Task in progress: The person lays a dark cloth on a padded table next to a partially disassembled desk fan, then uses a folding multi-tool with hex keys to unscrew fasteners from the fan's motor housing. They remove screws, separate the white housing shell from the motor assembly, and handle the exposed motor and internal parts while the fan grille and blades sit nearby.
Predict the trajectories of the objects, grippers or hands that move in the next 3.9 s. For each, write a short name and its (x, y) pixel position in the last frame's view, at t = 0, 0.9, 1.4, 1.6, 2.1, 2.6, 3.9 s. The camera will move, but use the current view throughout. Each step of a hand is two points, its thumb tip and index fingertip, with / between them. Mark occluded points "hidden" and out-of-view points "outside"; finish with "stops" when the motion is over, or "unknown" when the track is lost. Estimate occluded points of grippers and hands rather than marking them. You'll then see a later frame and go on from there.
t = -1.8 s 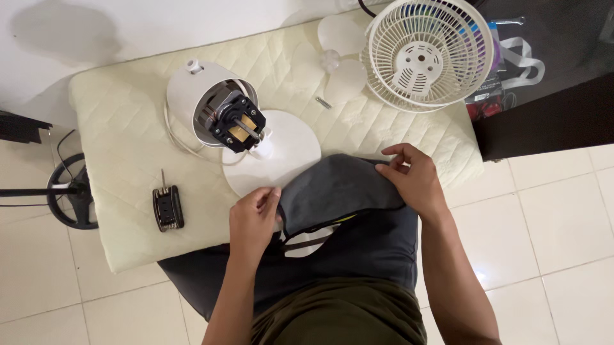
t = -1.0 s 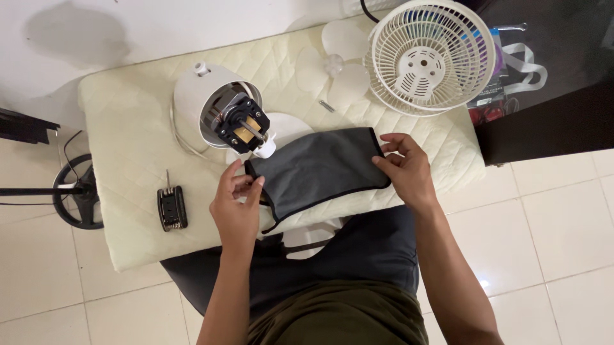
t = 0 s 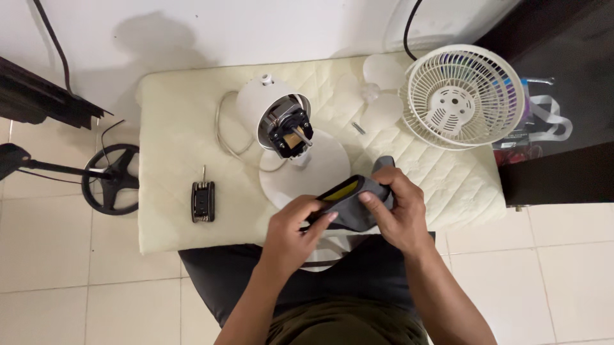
dark gray cloth: (353, 199) (360, 195) (363, 214) (364, 216) (388, 205) (379, 200) (347, 223)
left hand: (334, 215)/(324, 208) (333, 201)/(326, 186) (361, 217)/(358, 202) (352, 208)/(359, 200) (371, 211)/(366, 194) (299, 203)/(298, 204) (271, 212)/(271, 224)
right hand: (361, 193)/(369, 186) (383, 179)/(383, 169) (370, 212)/(368, 202) (375, 208)/(381, 197) (398, 196)/(405, 188) (466, 152)/(472, 151) (425, 188)/(421, 189)

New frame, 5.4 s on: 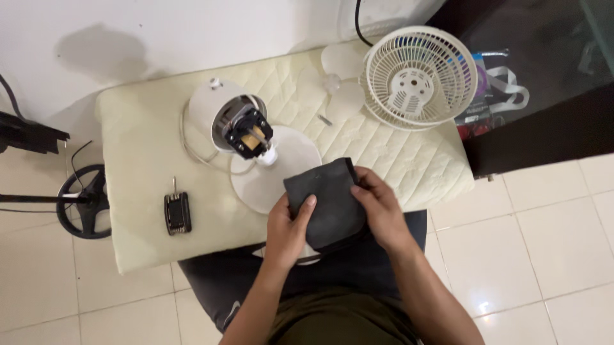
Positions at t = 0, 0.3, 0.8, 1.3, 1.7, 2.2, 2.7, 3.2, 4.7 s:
dark gray cloth: (328, 203) (332, 190) (372, 160) stops
black folding multi-tool: (178, 212) (178, 212) (176, 207) (230, 221) (310, 211) (326, 217) (332, 203) (319, 211) (324, 207)
white desk fan body with motor and base: (248, 136) (248, 136) (248, 136) (248, 136) (248, 136) (253, 138) (249, 164) (240, 168) (249, 174)
left hand: (314, 194)/(314, 190) (319, 184)/(295, 179) (199, 209)/(167, 202) (242, 223)/(229, 216) (221, 187)/(219, 182) (201, 83)/(222, 75) (207, 132)/(214, 122) (206, 129)/(210, 122) (225, 188)/(219, 147)
right hand: (353, 188)/(343, 174) (358, 176)/(358, 176) (392, 155)/(398, 142) (301, 228)/(294, 196) (309, 225)/(304, 198) (323, 228)/(314, 206) (330, 212)/(323, 188) (316, 225)/(308, 198) (322, 220)/(316, 197)

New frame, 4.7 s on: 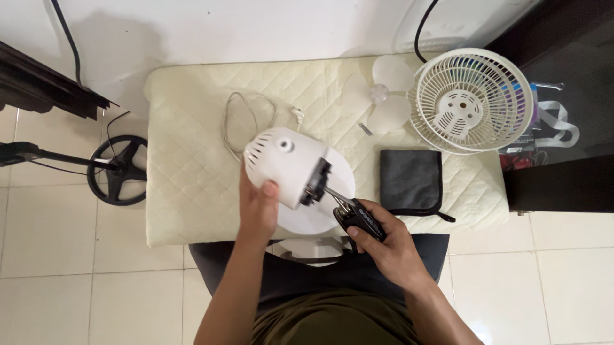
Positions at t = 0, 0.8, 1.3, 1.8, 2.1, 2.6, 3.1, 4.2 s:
black folding multi-tool: (359, 219) (378, 220) (378, 214) (375, 208) (375, 202) (411, 227) (505, 291) (501, 229)
white desk fan body with motor and base: (294, 174) (346, 182) (349, 168) (314, 153) (305, 149) (316, 173) (336, 200) (314, 185)
left hand: (269, 183)/(264, 141) (377, 212)/(325, 151) (381, 190)/(327, 134) (311, 128)/(282, 117) (293, 127)/(271, 110) (337, 217)/(295, 141) (358, 253)/(341, 191) (341, 238)/(297, 157)
right hand: (350, 231)/(347, 206) (365, 217)/(365, 200) (369, 217)/(369, 200) (367, 217)/(367, 199) (366, 210)/(368, 191) (398, 244)/(397, 211) (490, 313)/(500, 263) (478, 244)/(494, 213)

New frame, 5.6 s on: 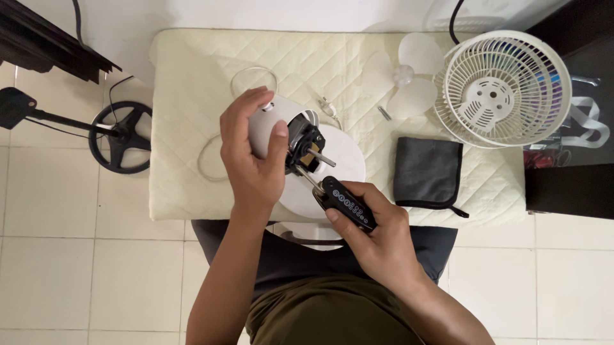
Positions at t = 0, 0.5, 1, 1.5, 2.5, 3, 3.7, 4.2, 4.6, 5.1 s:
black folding multi-tool: (345, 203) (344, 200) (344, 200) (340, 200) (333, 199) (335, 191) (336, 194) (340, 193) stops
left hand: (281, 124)/(269, 96) (279, 125)/(268, 98) (263, 127)/(267, 99) (265, 125)/(268, 98) (266, 123)/(269, 99) (264, 123)/(267, 99) (293, 238)/(277, 215) (345, 281)/(346, 265) (354, 253)/(358, 235) (280, 105)/(283, 81)
right hand: (331, 213)/(335, 189) (330, 209)/(336, 184) (330, 210)/(337, 184) (327, 205)/(335, 177) (318, 206)/(330, 175) (318, 209)/(324, 175) (317, 205)/(340, 169) (323, 202)/(345, 165) (326, 206)/(354, 162) (326, 207)/(351, 169)

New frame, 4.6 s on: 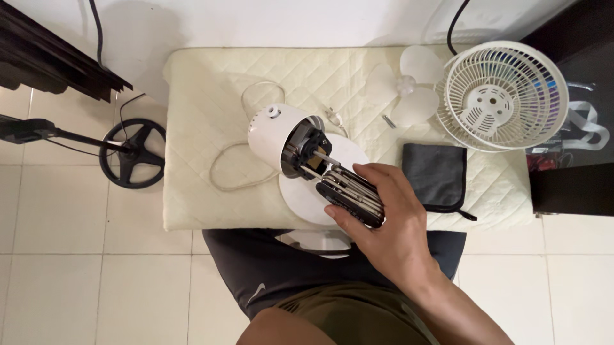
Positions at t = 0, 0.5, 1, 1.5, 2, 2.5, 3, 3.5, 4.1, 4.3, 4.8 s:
black folding multi-tool: (351, 196) (348, 195) (342, 199) (345, 184) (334, 193) (340, 200) (352, 195) (353, 195) (343, 203) (347, 193) (353, 194)
left hand: (359, 256)/(363, 238) (288, 110)/(291, 87) (285, 110)/(298, 102) (283, 112)/(297, 103) stops
right hand: (332, 207)/(359, 165) (333, 208)/(356, 172) (343, 211)/(337, 182) (341, 198)/(352, 161) (336, 210)/(332, 183) (331, 209)/(333, 180) (342, 213)/(361, 165) (345, 211)/(356, 178) (333, 221)/(338, 188) (337, 218)/(333, 197) (350, 212)/(368, 167)

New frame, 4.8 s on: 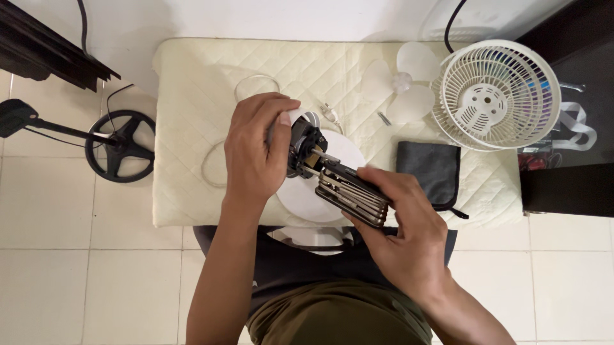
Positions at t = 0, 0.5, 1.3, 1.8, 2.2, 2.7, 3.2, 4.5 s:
right hand: (350, 212)/(369, 167) (345, 219)/(361, 186) (336, 223)/(349, 179) (350, 219)/(364, 172) (346, 222)/(366, 172) (346, 220)/(368, 184) (356, 223)/(355, 184) (339, 222)/(357, 188)

